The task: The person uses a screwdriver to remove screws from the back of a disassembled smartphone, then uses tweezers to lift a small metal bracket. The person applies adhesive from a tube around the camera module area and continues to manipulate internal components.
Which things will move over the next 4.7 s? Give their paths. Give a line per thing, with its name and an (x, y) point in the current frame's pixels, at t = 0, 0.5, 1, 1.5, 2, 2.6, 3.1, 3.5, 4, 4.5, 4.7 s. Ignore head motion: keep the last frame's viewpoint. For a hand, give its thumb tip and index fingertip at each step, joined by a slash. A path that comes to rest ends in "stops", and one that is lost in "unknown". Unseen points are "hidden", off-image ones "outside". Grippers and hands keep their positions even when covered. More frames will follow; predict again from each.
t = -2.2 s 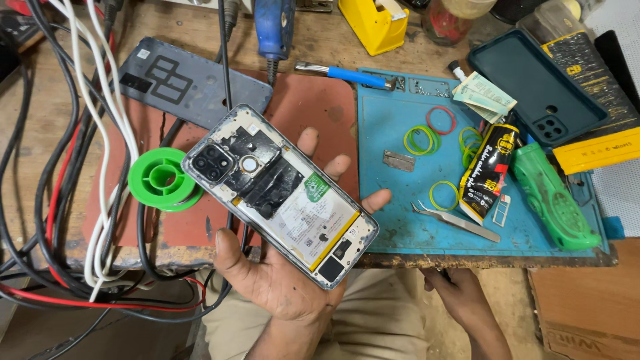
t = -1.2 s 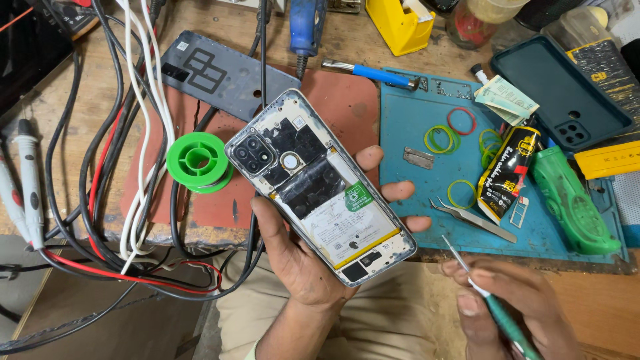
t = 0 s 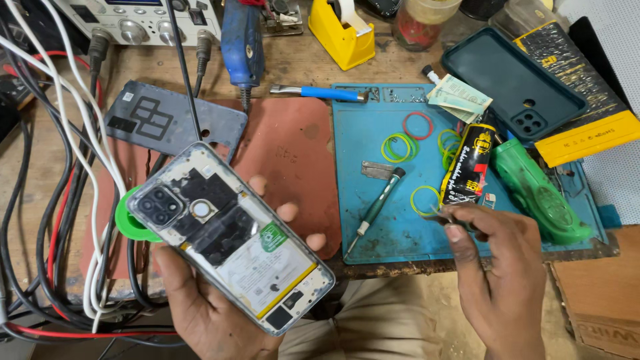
smartphone with exposed internals: (231, 237) (292, 243) (313, 253) (320, 246) (321, 246) (322, 244) (323, 249) (322, 247) (315, 245) (315, 240) (310, 237)
curved metal tweezers: (462, 222) (380, 190) (392, 188) (320, 223) (308, 228) (293, 235) (306, 257) (315, 260) (333, 309) (317, 272) (363, 330)
left hand: (152, 259)/(209, 182) (223, 230)/(293, 177) (229, 219)/(287, 160) (245, 211)/(288, 157) (249, 214)/(282, 155) (251, 212)/(283, 158) (252, 210)/(283, 157) (246, 208)/(279, 158) (239, 207)/(265, 160) (240, 202)/(263, 153) (236, 203)/(254, 157)
right hand: (449, 231)/(457, 213) (392, 216)/(390, 171) (401, 242)/(392, 157) (328, 232)/(333, 200) (305, 233)/(312, 206) (304, 245)/(304, 221) (317, 270)/(312, 244) (319, 268)/(319, 240) (345, 314)/(333, 292) (328, 280)/(326, 254) (372, 334)/(363, 314)

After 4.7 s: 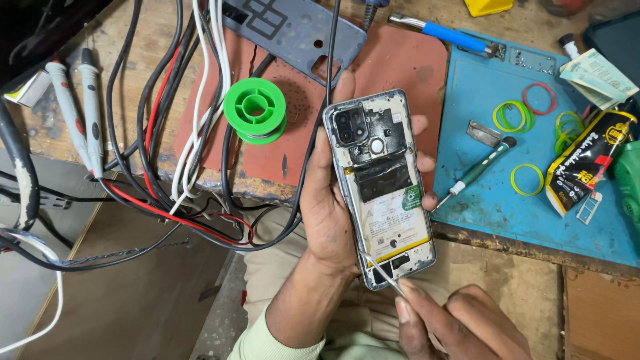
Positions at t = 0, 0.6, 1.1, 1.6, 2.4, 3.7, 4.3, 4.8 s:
smartphone with exposed internals: (380, 189) (377, 184) (376, 187) (384, 201) (394, 213) (383, 214) (381, 218) (353, 197)
curved metal tweezers: (402, 293) (408, 312) (405, 302) (512, 258) (480, 170) (482, 175) (478, 200) (467, 265)
left hand: (317, 133)/(344, 91) (313, 128)/(346, 88) (310, 130)/(343, 93) (317, 144)/(365, 102) (323, 156)/(391, 112) (300, 181)/(362, 128) (301, 190)/(349, 129) (267, 179)/(306, 115)
right hand: (405, 300)/(407, 278) (413, 311)/(413, 293) (408, 312)/(412, 292) (510, 283)/(525, 252) (465, 171)/(487, 154) (463, 183)/(481, 164) (461, 204)/(472, 194) (455, 271)/(466, 254)

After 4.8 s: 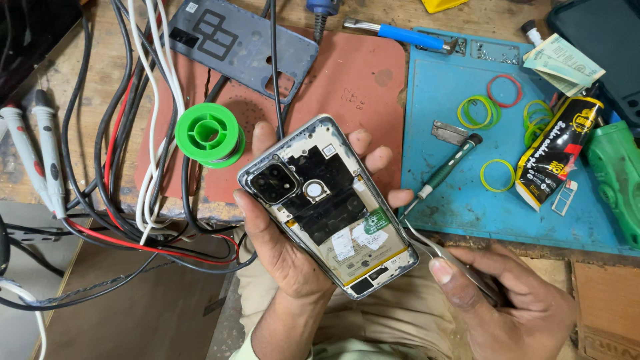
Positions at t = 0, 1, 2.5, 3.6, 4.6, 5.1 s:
smartphone with exposed internals: (328, 207) (321, 200) (370, 192) (382, 200) (387, 207) (385, 207)
curved metal tweezers: (453, 263) (423, 320) (437, 169) stops
black and yellow adhesive tube: (557, 150) (557, 150) (626, 139) (556, 126) (470, 157) (485, 157)
left hand: (237, 199)/(273, 129) (218, 216)/(233, 150) (307, 151)/(385, 108) (326, 162)/(404, 130) (336, 176)/(413, 162) (333, 176)/(412, 151)
right hand: (443, 269)/(453, 251) (411, 325)/(419, 313) (600, 169)/outside (538, 170)/(598, 96) (464, 183)/(489, 140) (473, 180)/(506, 145)

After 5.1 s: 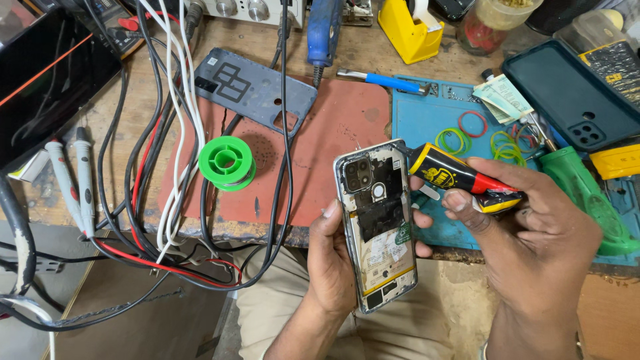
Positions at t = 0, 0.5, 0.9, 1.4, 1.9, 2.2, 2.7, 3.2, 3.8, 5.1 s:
smartphone with exposed internals: (378, 225) (371, 224) (371, 223) (383, 226) (384, 229) (379, 228) (375, 221) (367, 217) (360, 209) (367, 217)
black and yellow adhesive tube: (462, 178) (486, 172) (502, 176) (447, 144) (449, 134) (464, 127) (464, 138) (462, 171) (474, 212) (452, 155)
folded green banknote: (503, 98) (503, 98) (503, 98) (503, 98) (503, 98) (503, 98) (492, 90) (474, 145) stops
left hand: (330, 198)/(399, 175) (319, 200)/(388, 164) (316, 194)/(388, 163) (336, 200)/(397, 171) (337, 201)/(398, 173) (331, 199)/(393, 171) (323, 191)/(385, 157) (316, 190)/(372, 150) (303, 185)/(353, 142) (314, 180)/(383, 154)
right hand: (454, 199)/(478, 168) (478, 189)/(499, 163) (616, 179)/(528, 157) (517, 91)/(473, 125) (510, 74)/(477, 117) (528, 68)/(492, 114) (526, 75)/(504, 127) (517, 111)/(500, 165) (526, 158)/(511, 204) (484, 67)/(489, 131)

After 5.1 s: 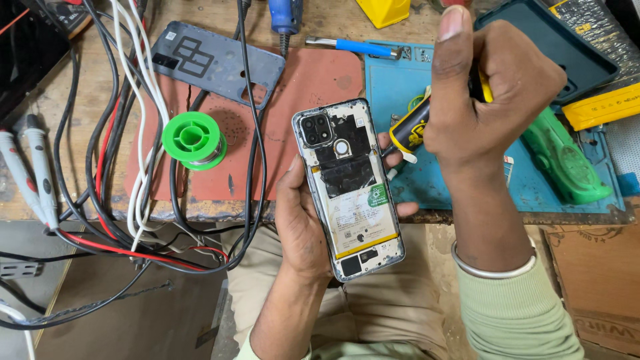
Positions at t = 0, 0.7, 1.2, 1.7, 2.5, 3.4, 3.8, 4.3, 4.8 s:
smartphone with exposed internals: (349, 189) (352, 193) (351, 190) (312, 163) (314, 161) (296, 163) (287, 171) (305, 194) (387, 209)
black and yellow adhesive tube: (428, 118) (425, 64) (453, 105) (462, 199) (454, 148) (462, 191) (491, 173) (458, 186) (437, 102)
left hand: (292, 155)/(360, 124) (298, 156)/(364, 123) (296, 160)/(358, 125) (240, 156)/(307, 107) (248, 169)/(314, 114) (225, 181)/(284, 110) (221, 215)/(261, 126) (269, 243)/(302, 171) (297, 190)/(394, 166)
right hand: (453, 20)/(464, 90) outside/(461, 14) (533, 9)/(499, 67) (504, 193)/(477, 168) (499, 86)/(485, 129) (497, 148)/(494, 182) (531, 161)/(485, 155) (478, 201)/(459, 176) (486, 89)/(478, 81)

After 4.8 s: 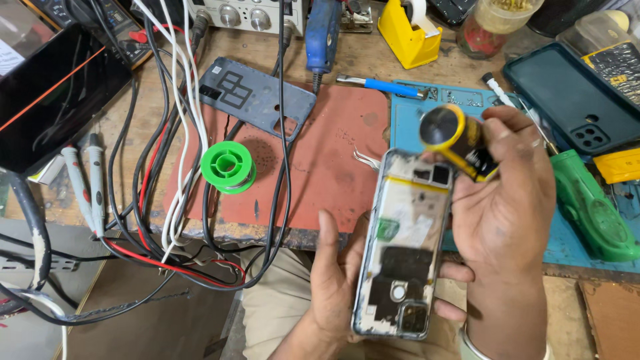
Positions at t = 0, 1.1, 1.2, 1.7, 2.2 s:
smartphone with exposed internals: (403, 244) (388, 269) (386, 268) (378, 266) (377, 266)
black and yellow adhesive tube: (461, 143) (447, 200) (451, 199) (472, 194) (471, 210)
left hand: (316, 216)/(413, 202) (334, 220)/(417, 215) (332, 219)/(414, 210) (324, 221)/(400, 200) (317, 222)/(390, 197)
right hand: (512, 135)/(503, 126) (462, 181)/(494, 195) (465, 177)/(496, 195) (485, 176)/(510, 190) (484, 191)/(510, 208)

